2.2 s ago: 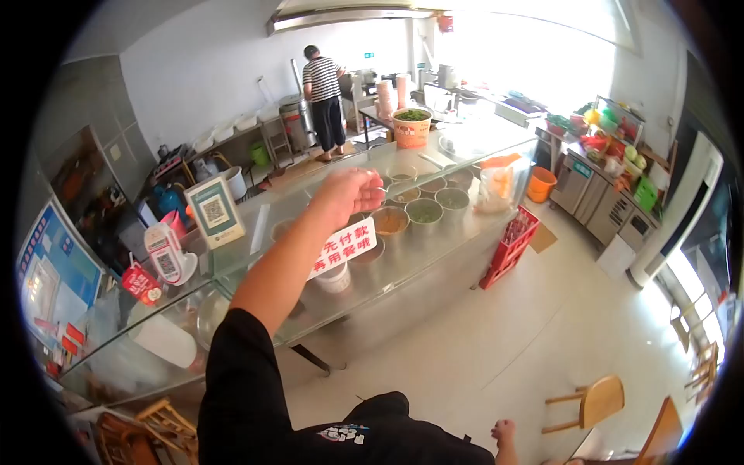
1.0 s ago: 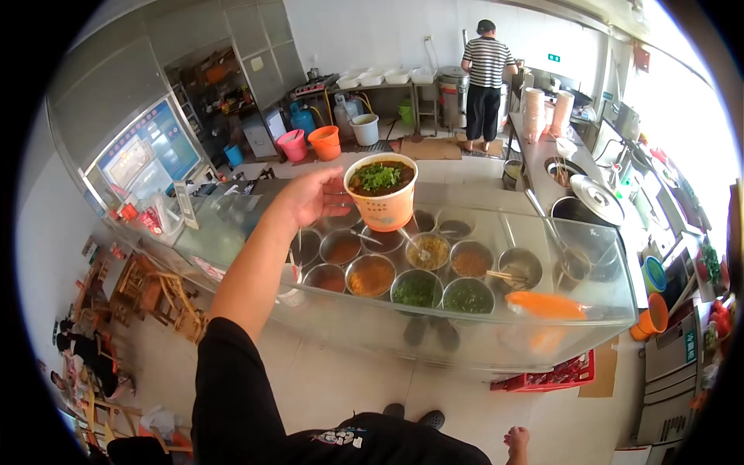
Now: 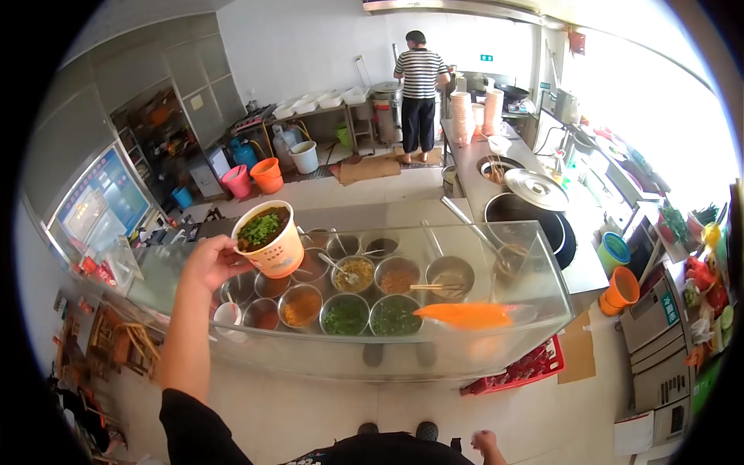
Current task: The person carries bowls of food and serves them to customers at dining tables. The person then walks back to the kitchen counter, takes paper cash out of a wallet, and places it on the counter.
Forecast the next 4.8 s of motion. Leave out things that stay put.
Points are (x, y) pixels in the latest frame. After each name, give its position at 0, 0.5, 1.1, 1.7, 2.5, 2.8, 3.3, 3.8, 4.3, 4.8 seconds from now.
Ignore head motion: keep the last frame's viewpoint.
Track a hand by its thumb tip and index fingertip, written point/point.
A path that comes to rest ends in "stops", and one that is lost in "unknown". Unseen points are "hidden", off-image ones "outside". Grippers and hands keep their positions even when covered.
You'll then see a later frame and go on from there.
paper bowl of dark soup with green herbs: (269, 238) (270, 243) (283, 240) (252, 278) (204, 325) (185, 377) outside hidden hidden hidden
left hand: (234, 240)/(242, 241) (231, 248)/(240, 250) (232, 259)/(247, 260) (218, 287)/(226, 285) (174, 348)/(183, 341) (159, 402)/(168, 397) outside unknown
right hand: (473, 439)/(472, 441) (489, 415)/(487, 417) (489, 418)/(488, 420) (471, 412)/(472, 413) (447, 415)/(448, 417) (444, 414)/(446, 415) (436, 426)/(442, 422) outside outside outside

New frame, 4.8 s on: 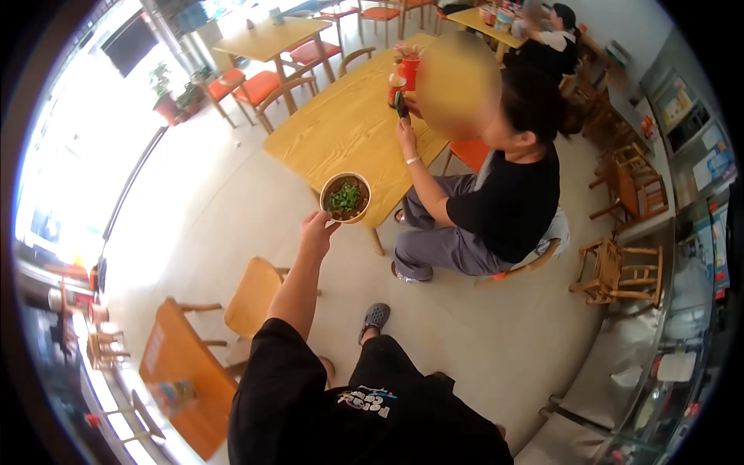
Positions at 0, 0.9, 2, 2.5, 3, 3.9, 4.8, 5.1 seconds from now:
paper bowl of dark soup with green herbs: (345, 198) (377, 143) hidden hidden hidden hidden hidden hidden
left hand: (329, 215)/(331, 214) (365, 152)/(368, 153) outside outside outside unknown
right hand: (492, 419)/(490, 422) (434, 434)/(434, 436) outside outside outside unknown

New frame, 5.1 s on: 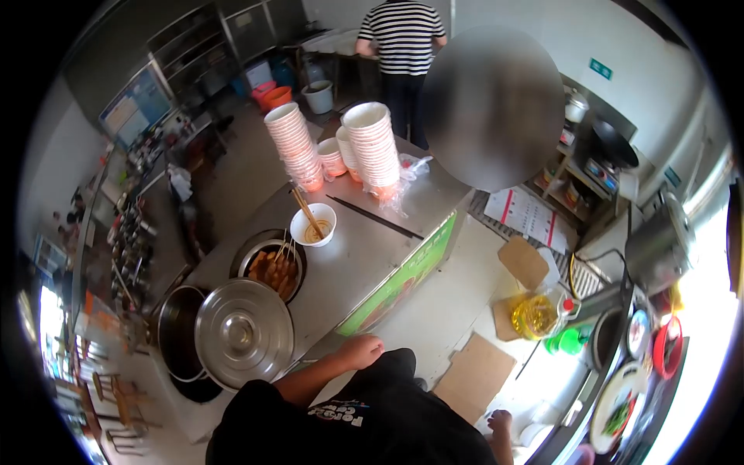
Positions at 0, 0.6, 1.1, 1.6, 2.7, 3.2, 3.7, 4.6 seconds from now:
left hand: (382, 353)/(381, 349) (488, 215)/(488, 214) (502, 179)/(499, 182) (456, 133)/(457, 136) (494, 129)/(491, 131) (493, 150)/(490, 156) (489, 157)/(487, 163) (423, 128)/(423, 131)
right hand: (495, 412)/(493, 413) (539, 328)/(538, 332) (568, 245)/(566, 248) (553, 189)/(554, 194) (545, 163)/(546, 168) (544, 171)/(544, 172) (528, 153)/(528, 155) (512, 146)/(514, 147)

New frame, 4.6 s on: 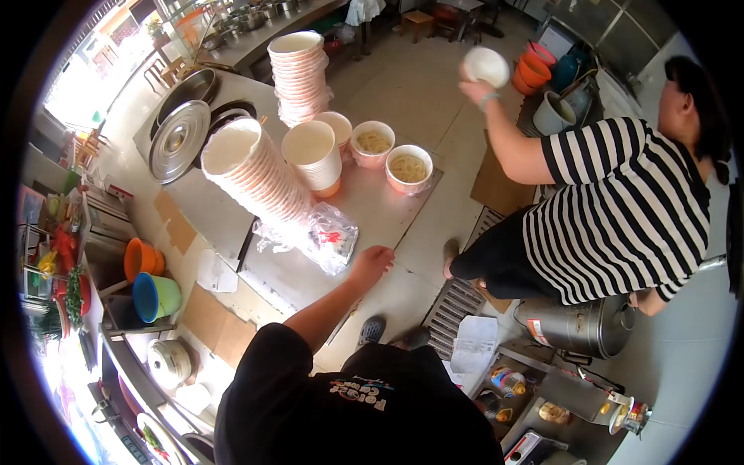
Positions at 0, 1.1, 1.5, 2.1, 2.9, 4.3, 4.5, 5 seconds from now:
paper bowl of plain noodles: (409, 170) (407, 169) (438, 127) (438, 66) outside outside stops
plastic-lined paper bowl of plain noodles: (372, 144) (372, 144) (368, 145) (391, 86) (302, 6) (282, 7) stops
left hand: (390, 255)/(393, 256) (373, 154)/(373, 162) (374, 153)/(372, 159) (395, 95)/(396, 98) (299, 11)/(300, 11) (331, 25)/(333, 28) (347, 16)/(348, 19) (349, 10)/(350, 13)
right hand: (464, 401)/(463, 404) (424, 175)/(427, 179) (453, 128)/(454, 131) (451, 70)/(452, 70) outside outside stops

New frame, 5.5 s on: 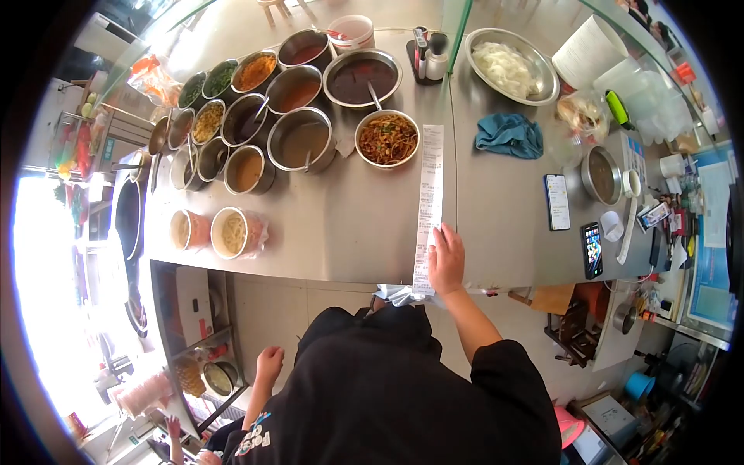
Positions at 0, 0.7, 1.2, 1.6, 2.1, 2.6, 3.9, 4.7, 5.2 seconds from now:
left hand: (280, 350)/(282, 352) (287, 359)/(288, 361) (297, 375)/(299, 377) (305, 389)/(308, 390) (319, 417)/(322, 418) (374, 422)/(376, 420) (326, 423)/(330, 423) stops
right hand: (433, 248)/(436, 231) (417, 303)/(407, 313) outside outside (375, 376)/(377, 376) (380, 352)/(381, 348) (331, 379)/(333, 375) (341, 364)/(345, 359) (372, 367)/(376, 364)

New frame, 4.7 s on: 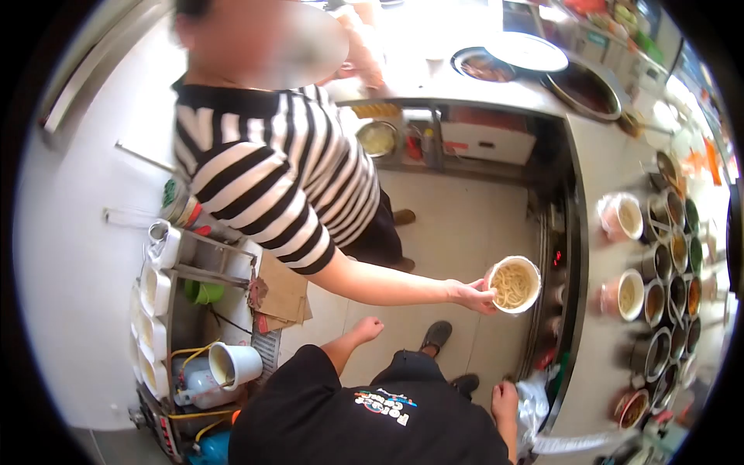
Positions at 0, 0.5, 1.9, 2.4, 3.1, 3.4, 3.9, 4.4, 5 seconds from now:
left hand: (380, 323)/(377, 324) (380, 326)/(378, 328) (391, 370)/(392, 360) (372, 374)/(373, 366) (357, 412)/(357, 404) (397, 460)/(399, 454) outside outside outside
right hand: (496, 385)/(498, 387) (485, 411)/(485, 412) (460, 390)/(460, 390) (361, 426)/(364, 426) (320, 445)/(321, 443) (324, 464)/(323, 463) outside outside outside

